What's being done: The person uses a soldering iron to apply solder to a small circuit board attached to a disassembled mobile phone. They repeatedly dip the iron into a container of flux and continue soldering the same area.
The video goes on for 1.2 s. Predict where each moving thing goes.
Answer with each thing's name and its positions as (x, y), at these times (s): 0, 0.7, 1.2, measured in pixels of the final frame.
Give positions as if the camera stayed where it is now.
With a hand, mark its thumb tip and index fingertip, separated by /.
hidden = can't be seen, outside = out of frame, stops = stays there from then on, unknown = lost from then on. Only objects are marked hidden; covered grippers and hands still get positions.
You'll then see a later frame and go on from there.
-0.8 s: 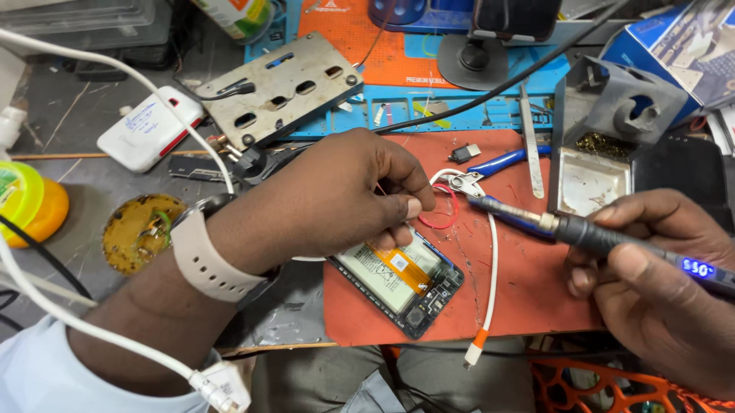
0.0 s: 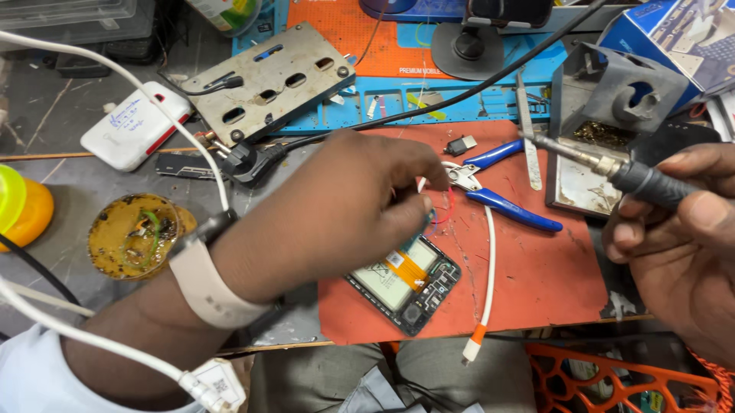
black soldering iron: (647, 185) (586, 260) (575, 278)
small teal circuit board: (426, 223) (422, 240) (424, 242)
left hand: (427, 206)/(440, 192) (414, 220)/(412, 220) (419, 218)/(416, 222)
right hand: (698, 207)/(682, 197) (588, 273)/(579, 245) (577, 289)/(578, 255)

